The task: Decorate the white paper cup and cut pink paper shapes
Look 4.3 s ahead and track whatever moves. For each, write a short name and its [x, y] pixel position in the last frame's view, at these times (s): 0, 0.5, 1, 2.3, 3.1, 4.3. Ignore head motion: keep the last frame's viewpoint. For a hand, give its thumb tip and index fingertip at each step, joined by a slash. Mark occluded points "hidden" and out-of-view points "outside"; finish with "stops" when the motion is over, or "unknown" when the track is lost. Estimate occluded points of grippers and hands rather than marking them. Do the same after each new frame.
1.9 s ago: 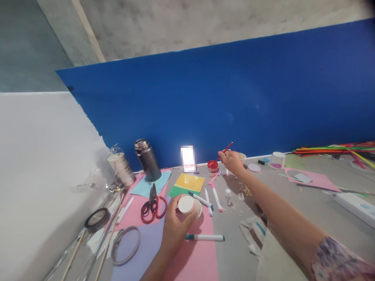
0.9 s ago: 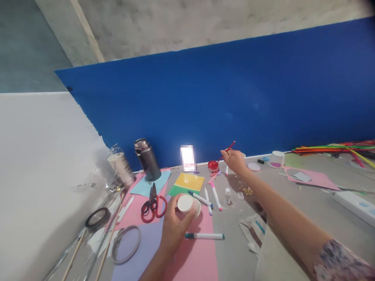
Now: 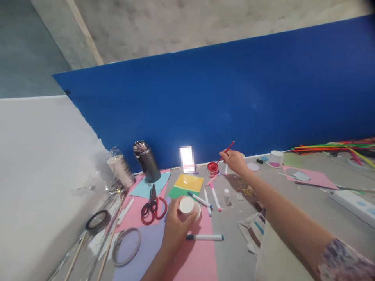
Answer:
long red paintbrush: [226, 151] [233, 155] [227, 154] [245, 152] [237, 186] [240, 197]
left hand: [193, 211]/[186, 199] [194, 211]/[187, 199] [194, 211]/[187, 199] [194, 210]/[187, 198] [186, 204]/[192, 197] [184, 195]/[189, 197]
right hand: [222, 151]/[222, 158] [223, 158]/[223, 155] [223, 157]/[222, 161] [243, 141]/[247, 151] [237, 180]/[235, 184] [232, 198]/[233, 197]

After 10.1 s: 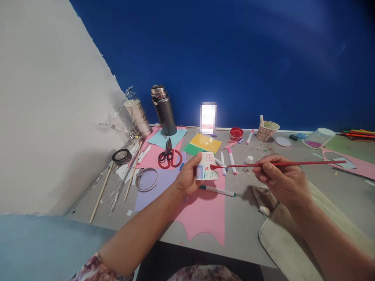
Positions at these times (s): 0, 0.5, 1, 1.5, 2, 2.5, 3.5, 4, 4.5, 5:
right hand: [264, 163]/[262, 164] [267, 162]/[265, 163] [270, 156]/[269, 164] [266, 159]/[263, 165] [265, 159]/[264, 166] [266, 159]/[265, 165] [271, 157]/[267, 162] [266, 160]/[264, 165] stops

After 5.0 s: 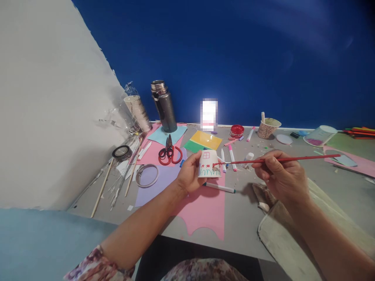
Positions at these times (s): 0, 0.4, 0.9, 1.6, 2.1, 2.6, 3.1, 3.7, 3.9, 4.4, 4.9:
long red paintbrush: [277, 160] [276, 160] [277, 160] [277, 159] [277, 159] [276, 159] [276, 160] [281, 159] [284, 161] stops

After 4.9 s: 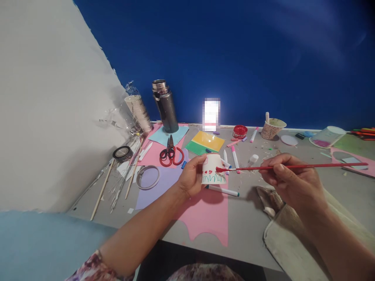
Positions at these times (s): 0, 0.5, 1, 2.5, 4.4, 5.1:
right hand: [274, 165]/[272, 167] [272, 165]/[270, 168] [271, 165]/[270, 167] [272, 164]/[269, 167] [265, 165]/[266, 167] [267, 165]/[268, 166]

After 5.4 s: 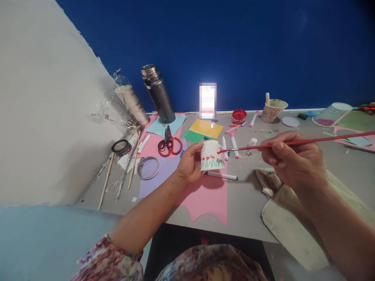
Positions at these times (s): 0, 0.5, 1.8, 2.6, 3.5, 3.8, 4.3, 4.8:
right hand: [272, 142]/[273, 146] [271, 141]/[273, 145] [266, 144]/[267, 147] [264, 145]/[265, 149] [270, 143]/[271, 146] [268, 144]/[269, 146] [264, 145]/[264, 148] [267, 143]/[268, 147]

